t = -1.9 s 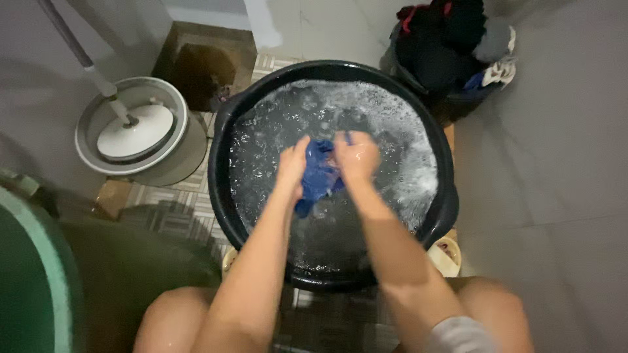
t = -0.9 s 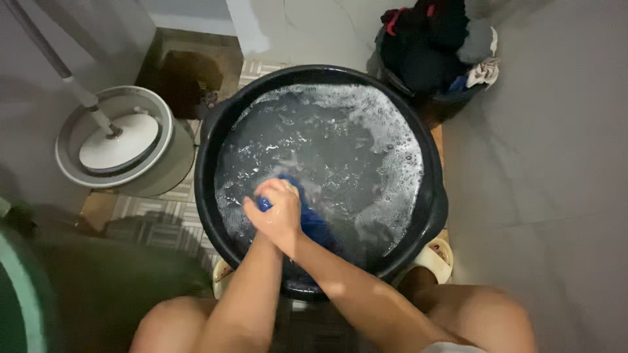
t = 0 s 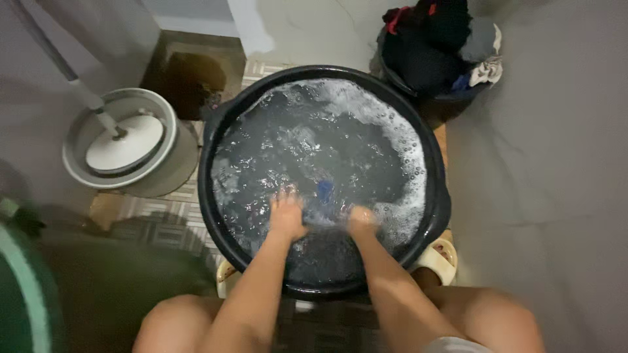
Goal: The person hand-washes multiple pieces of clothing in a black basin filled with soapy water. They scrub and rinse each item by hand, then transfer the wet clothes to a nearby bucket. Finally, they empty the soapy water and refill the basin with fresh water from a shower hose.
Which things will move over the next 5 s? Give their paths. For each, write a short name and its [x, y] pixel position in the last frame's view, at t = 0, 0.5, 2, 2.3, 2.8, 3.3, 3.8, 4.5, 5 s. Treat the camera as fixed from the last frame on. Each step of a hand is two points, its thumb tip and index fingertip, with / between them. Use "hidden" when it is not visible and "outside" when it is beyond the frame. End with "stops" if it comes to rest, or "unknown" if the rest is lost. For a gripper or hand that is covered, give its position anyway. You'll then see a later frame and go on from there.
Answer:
blue garment with print: [324, 194] [300, 142] [467, 2] [496, 33] [484, 45] stops
black garment with white pattern: hidden hidden hidden hidden hidden [303, 171] [298, 160] [320, 187] [310, 190]
left hand: [307, 232]/[308, 193] [281, 157]/[282, 119] [304, 134]/[286, 133] [356, 195]/[346, 168] [304, 226]/[295, 216] [304, 145]/[313, 145] [265, 132]/[269, 121] [295, 210]/[294, 200] [289, 194]/[287, 195]
right hand: [339, 211]/[349, 208] [328, 123]/[316, 130] [470, 1]/[512, 2] [486, 53]/[514, 41] [503, 47]/[548, 43] [352, 143]/[350, 144] [309, 148]/[296, 145] [343, 195]/[365, 169] [325, 199]/[331, 192]

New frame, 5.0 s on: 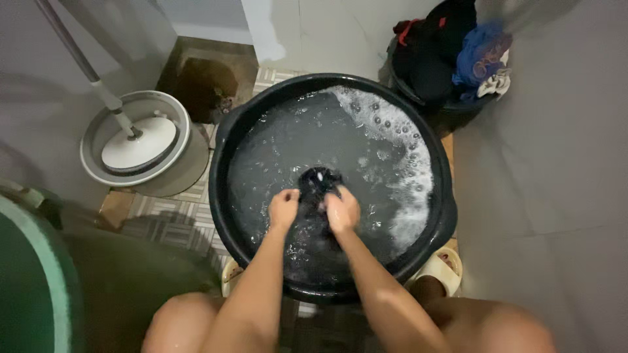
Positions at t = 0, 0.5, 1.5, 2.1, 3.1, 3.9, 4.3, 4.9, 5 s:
black garment with white pattern: [317, 188] [289, 166] [320, 223] [313, 177] [293, 194] [326, 188] [314, 225] [306, 135] [308, 140]
left hand: [297, 192]/[295, 193] [282, 161]/[299, 160] [302, 198]/[299, 196] [308, 148]/[315, 154] [277, 177]/[287, 177] [303, 178]/[286, 160] [299, 243]/[294, 201] [279, 151]/[288, 117] [291, 158]/[301, 122]
right hand: [331, 197]/[338, 191] [282, 172]/[298, 164] [327, 208]/[342, 207] [323, 152]/[325, 162] [293, 191]/[297, 187] [365, 167]/[380, 168] [329, 216]/[339, 210] [352, 112]/[345, 116] [353, 121]/[328, 128]

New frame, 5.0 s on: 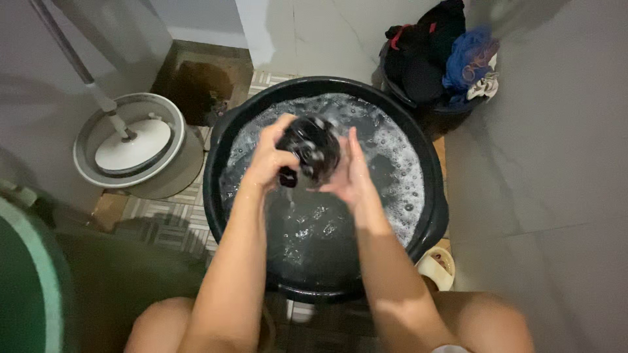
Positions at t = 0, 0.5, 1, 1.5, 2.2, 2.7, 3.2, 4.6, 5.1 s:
black garment with white pattern: [309, 147] [304, 110] [316, 187] [409, 13] [457, 44] stops
large black basin: [325, 188] [325, 188] [325, 188] [325, 188] [325, 188] [325, 188] [322, 204] [308, 262] [289, 255]
left hand: [292, 165]/[302, 130] [277, 110]/[300, 111] [328, 168]/[319, 168] [291, 127]/[289, 139] [313, 247]/[309, 233] [309, 236]/[303, 233] [276, 253]/[239, 248] [242, 244]/[247, 241] [194, 209]/[204, 200]
right hand: [352, 129]/[328, 136] [294, 106]/[308, 113] [284, 212]/[278, 208] [402, 33]/[421, 28] [476, 42]/[517, 40] [349, 226]/[361, 209] [373, 241]/[385, 242] [384, 224]/[387, 222] [363, 214]/[384, 225]

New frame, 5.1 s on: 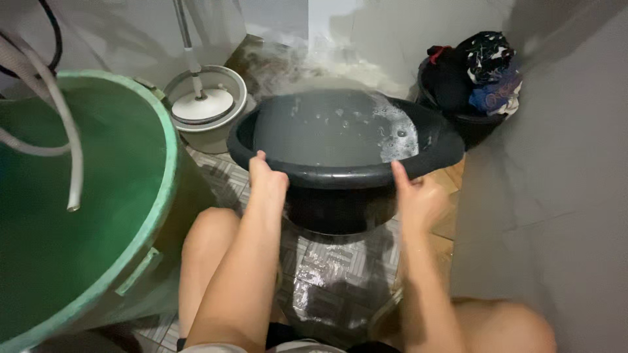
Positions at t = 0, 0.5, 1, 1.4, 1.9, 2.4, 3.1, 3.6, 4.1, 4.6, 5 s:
large black basin: [343, 160] [332, 150] [315, 146] [306, 151] [313, 148] [294, 132] [288, 149] [278, 127] [293, 119] [276, 81] [254, 95]
white corrugated hose: [61, 113] [61, 113] [61, 113] [61, 113] [61, 113] [56, 138] [38, 134] [28, 137] stops
left hand: [261, 151]/[267, 149] [250, 132]/[258, 130] [305, 150]/[302, 110] [11, 101]/outside outside outside [24, 121]/outside [291, 165]/[277, 124] [318, 143]/[309, 136] [286, 139]/[279, 132] [279, 138]/[268, 139]
right hand: [395, 170]/[408, 187] [334, 152]/[352, 149] [345, 128]/[360, 132] [346, 99]/[362, 103] [354, 78]/[371, 82] [338, 88]/[348, 74] [334, 101]/[315, 98] [323, 123]/[299, 111] [328, 71]/[348, 81] [262, 77]/[288, 61] [231, 88]/[251, 68]

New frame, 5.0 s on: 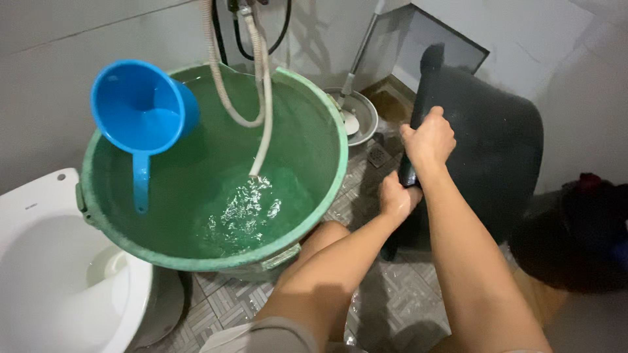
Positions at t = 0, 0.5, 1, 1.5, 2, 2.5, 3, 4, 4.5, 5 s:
large black basin: [466, 157] [447, 150] [452, 231] [435, 231] [427, 206] [427, 206] [427, 206] [427, 206] [427, 206] [415, 211]
white corrugated hose: [253, 103] [253, 103] [247, 101] [245, 89] [269, 40] [362, 51] [398, 161] [336, 154] [313, 164] [333, 175]
left hand: [423, 185]/[409, 180] [302, 60]/[291, 50] [227, 23]/[200, 16] outside outside [350, 76]/[367, 53] [372, 43]/[369, 36] [464, 170]/[465, 174] [432, 192]/[446, 166] [480, 189]/[482, 185]
right hand: [406, 127]/[433, 119] [425, 123]/[451, 117] [553, 256]/[555, 260] [486, 260]/[510, 264] [313, 2]/outside outside [547, 81]/[548, 86] [479, 195]/[466, 205] [448, 179]/[466, 169] [489, 232]/[499, 229]

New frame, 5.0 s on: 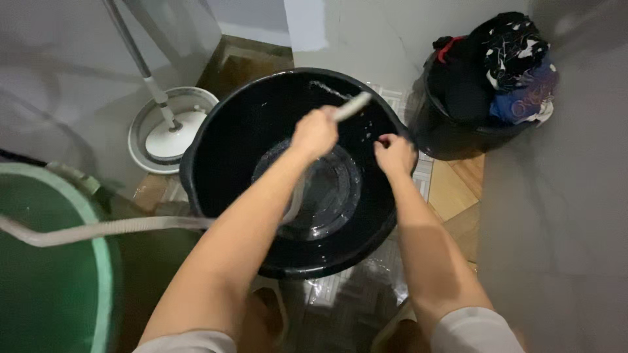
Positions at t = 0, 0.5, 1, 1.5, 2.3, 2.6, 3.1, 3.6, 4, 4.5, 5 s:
large black basin: [299, 174] [299, 170] [313, 128] [324, 133] [340, 118] [349, 92] [339, 127] [330, 146] [332, 153] [336, 165] [336, 165]
white corrugated hose: [157, 224] [171, 191] [191, 173] [253, 185] [246, 209] [242, 201] [266, 59] [275, 147] [308, 167] [305, 114] [318, 82]
left hand: [329, 122]/[333, 114] [330, 129]/[336, 121] [315, 105]/[318, 96] [283, 111]/[282, 105] [301, 161]/[285, 144] [276, 131]/[280, 119] [259, 88]/[259, 73] [277, 139]/[273, 125] [300, 154]/[296, 139] [296, 130]/[296, 114] [254, 121]/[250, 117]
right hand: [378, 145]/[387, 136] [397, 172]/[423, 153] [406, 126]/[435, 88] [413, 121]/[437, 76] [393, 106]/[423, 73] [360, 103]/[376, 69] [393, 121]/[416, 106] [396, 183]/[405, 182] [399, 193]/[420, 182] [320, 109]/[315, 100] [418, 91]/[415, 93]

